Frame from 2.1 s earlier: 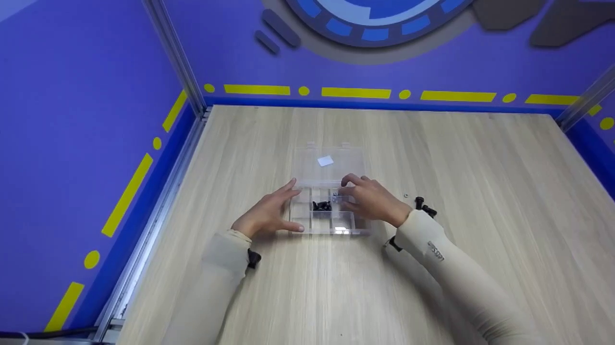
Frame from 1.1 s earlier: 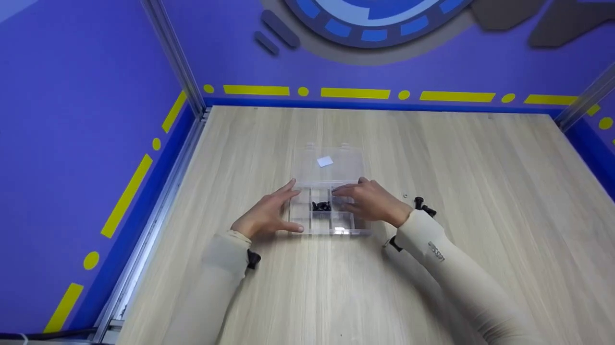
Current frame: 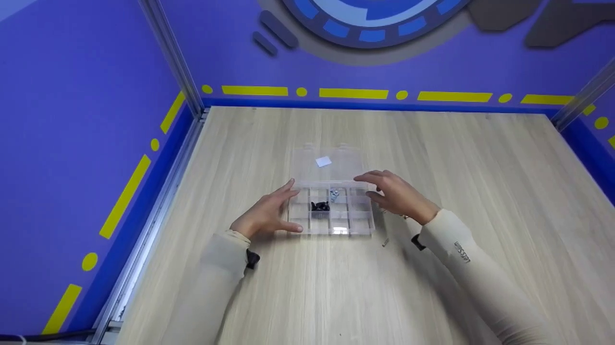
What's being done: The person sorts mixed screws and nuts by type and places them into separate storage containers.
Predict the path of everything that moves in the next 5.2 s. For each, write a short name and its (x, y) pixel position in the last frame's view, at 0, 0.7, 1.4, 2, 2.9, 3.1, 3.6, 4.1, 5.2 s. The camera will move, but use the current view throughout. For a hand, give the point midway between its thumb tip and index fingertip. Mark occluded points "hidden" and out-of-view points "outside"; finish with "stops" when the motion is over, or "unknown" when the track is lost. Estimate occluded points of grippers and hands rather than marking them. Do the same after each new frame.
small silver screw: hidden (380, 213) (380, 215) (379, 216) (385, 198) (384, 195) (384, 191) (384, 190) (368, 185)
right hand: (364, 191) (386, 211) (387, 216) (387, 216) (391, 203) (389, 200) (388, 195) (388, 192) (372, 191)

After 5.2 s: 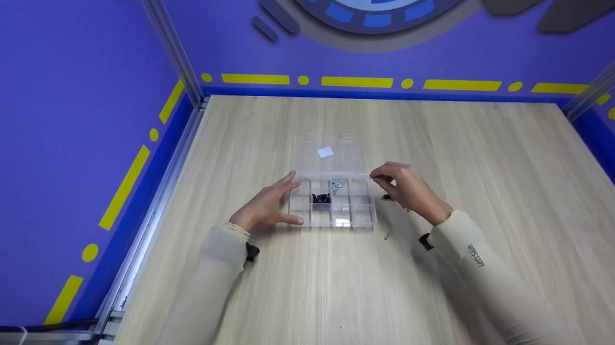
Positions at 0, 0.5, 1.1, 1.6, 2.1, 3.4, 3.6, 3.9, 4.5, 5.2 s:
small silver screw: (371, 177) (367, 181) (364, 188) (361, 198) (357, 202) stops
right hand: (375, 183) (372, 185) (369, 193) (367, 203) (362, 209) (366, 207) (377, 200) (397, 200) (415, 212) (415, 215)

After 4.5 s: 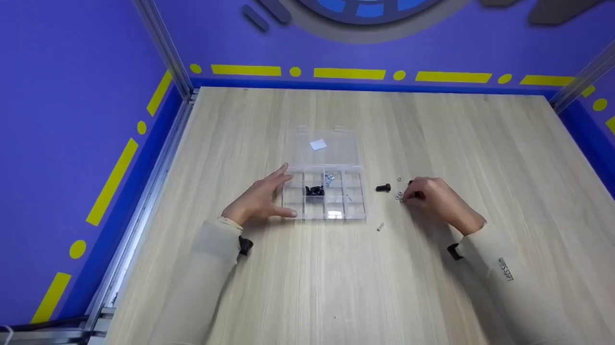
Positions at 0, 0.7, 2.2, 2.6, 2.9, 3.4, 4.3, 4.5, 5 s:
small silver screw: (403, 200) (403, 202) (390, 185) (385, 182) (375, 182) (359, 188) hidden hidden hidden
right hand: (408, 204) (407, 206) (397, 190) (390, 187) (380, 187) (366, 192) (353, 208) stops

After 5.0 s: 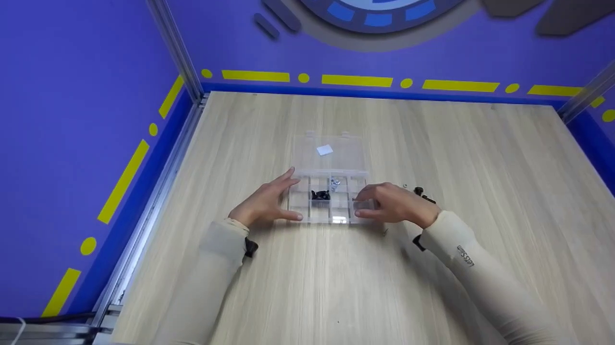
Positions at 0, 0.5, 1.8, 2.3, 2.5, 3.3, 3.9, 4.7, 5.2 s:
right hand: (358, 213) (359, 210) (397, 194) (408, 201) (411, 203) (410, 204) (409, 204) (413, 199) (404, 198)

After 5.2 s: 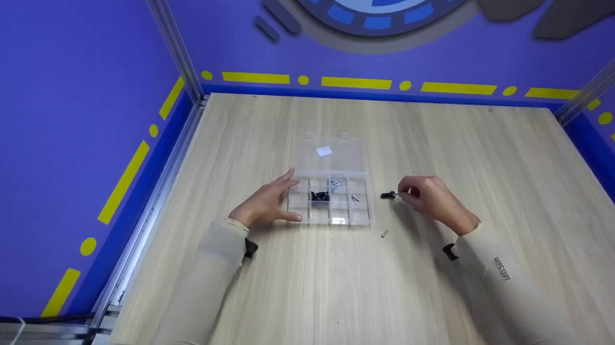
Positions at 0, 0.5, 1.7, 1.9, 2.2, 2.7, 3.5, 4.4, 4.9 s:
small silver screw: (397, 194) (377, 195) (360, 200) stops
small silver screw: (384, 234) (384, 234) (384, 234) (384, 234) (384, 234) (384, 234) (383, 234) (381, 221) (377, 211)
right hand: (403, 199) (384, 201) (368, 205) (372, 206) (382, 215) (386, 233) (387, 237) (386, 226) (385, 216)

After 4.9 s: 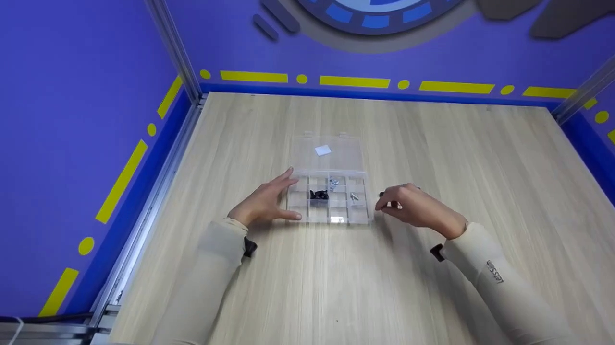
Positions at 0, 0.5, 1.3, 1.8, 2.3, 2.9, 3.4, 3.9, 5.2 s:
small silver screw: (376, 210) (365, 198) (356, 197) hidden hidden hidden hidden hidden hidden
right hand: (383, 214) (373, 202) (362, 206) (360, 209) (360, 210) (358, 209) (359, 210) (359, 211) (411, 186)

